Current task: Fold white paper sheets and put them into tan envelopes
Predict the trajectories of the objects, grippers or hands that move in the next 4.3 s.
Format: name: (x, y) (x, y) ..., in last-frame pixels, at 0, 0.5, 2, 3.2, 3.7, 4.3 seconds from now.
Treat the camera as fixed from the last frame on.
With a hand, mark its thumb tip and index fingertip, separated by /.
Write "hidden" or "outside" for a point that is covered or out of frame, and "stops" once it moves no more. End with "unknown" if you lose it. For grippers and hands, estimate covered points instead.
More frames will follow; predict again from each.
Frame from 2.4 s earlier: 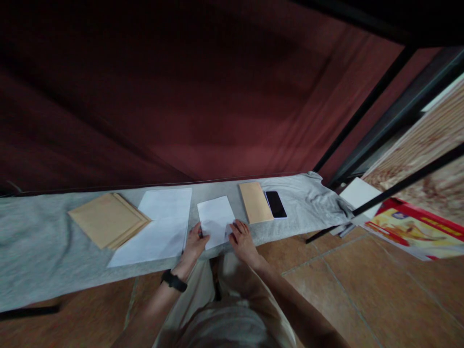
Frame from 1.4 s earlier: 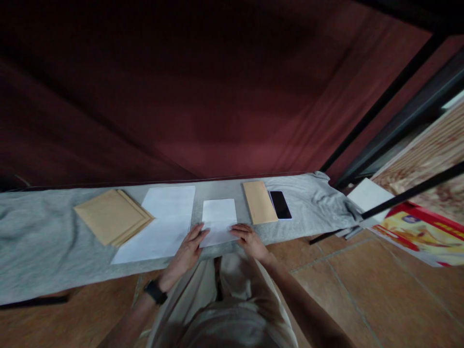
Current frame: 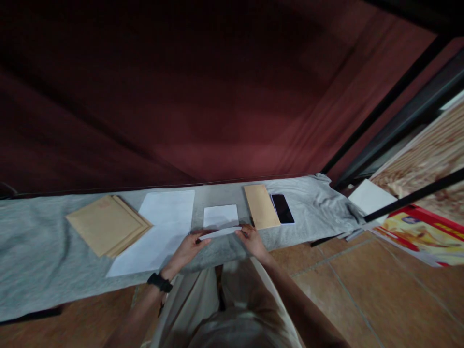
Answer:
left hand: (211, 239)/(211, 241) (207, 221)/(207, 225) (209, 235)/(209, 237) (209, 217)/(206, 218) stops
right hand: (236, 231)/(237, 236) (238, 221)/(238, 223) (240, 230)/(239, 233) (238, 215)/(243, 211) (239, 215)/(236, 209) (237, 217)/(234, 209)

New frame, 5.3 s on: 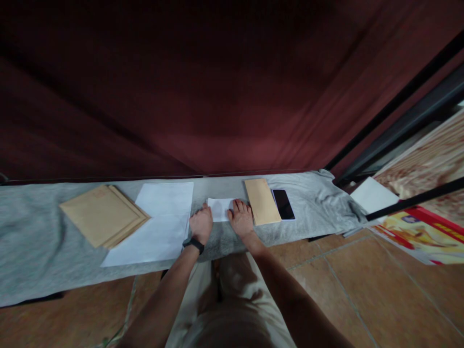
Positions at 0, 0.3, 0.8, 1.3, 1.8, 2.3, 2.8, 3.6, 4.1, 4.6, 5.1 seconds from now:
left hand: (208, 209)/(205, 208) (208, 210)/(205, 207) (212, 210)/(208, 209) (224, 218)/(224, 206) (221, 218)/(222, 206) (216, 219)/(210, 207) (224, 226)/(224, 213) (227, 226)/(225, 212) (227, 224)/(224, 210) (215, 206)/(220, 203) (208, 215)/(203, 209)
right hand: (229, 211)/(233, 202) (229, 212)/(233, 202) (229, 212)/(233, 202) (232, 210)/(233, 202) (225, 216)/(226, 206) (229, 216)/(233, 204) (230, 215)/(232, 204) (237, 215)/(238, 207) (235, 210)/(233, 212) (238, 207)/(234, 206) (238, 214)/(234, 214)

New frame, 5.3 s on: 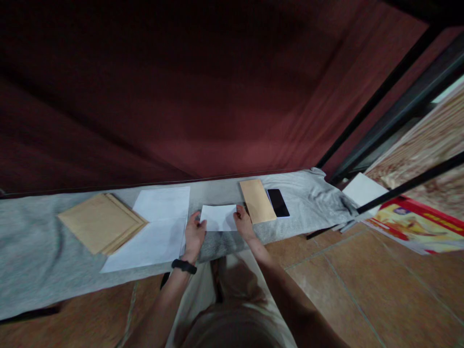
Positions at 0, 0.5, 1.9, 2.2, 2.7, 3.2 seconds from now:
left hand: (206, 220)/(201, 213) (207, 221)/(205, 212) (220, 226)/(221, 212) (216, 223)/(213, 210) (217, 221)/(215, 208) (215, 221)/(210, 209)
right hand: (235, 215)/(233, 209) (221, 224)/(222, 214) (221, 217)/(220, 209) (223, 219)/(225, 208) (225, 219)/(229, 207) (226, 219)/(230, 207)

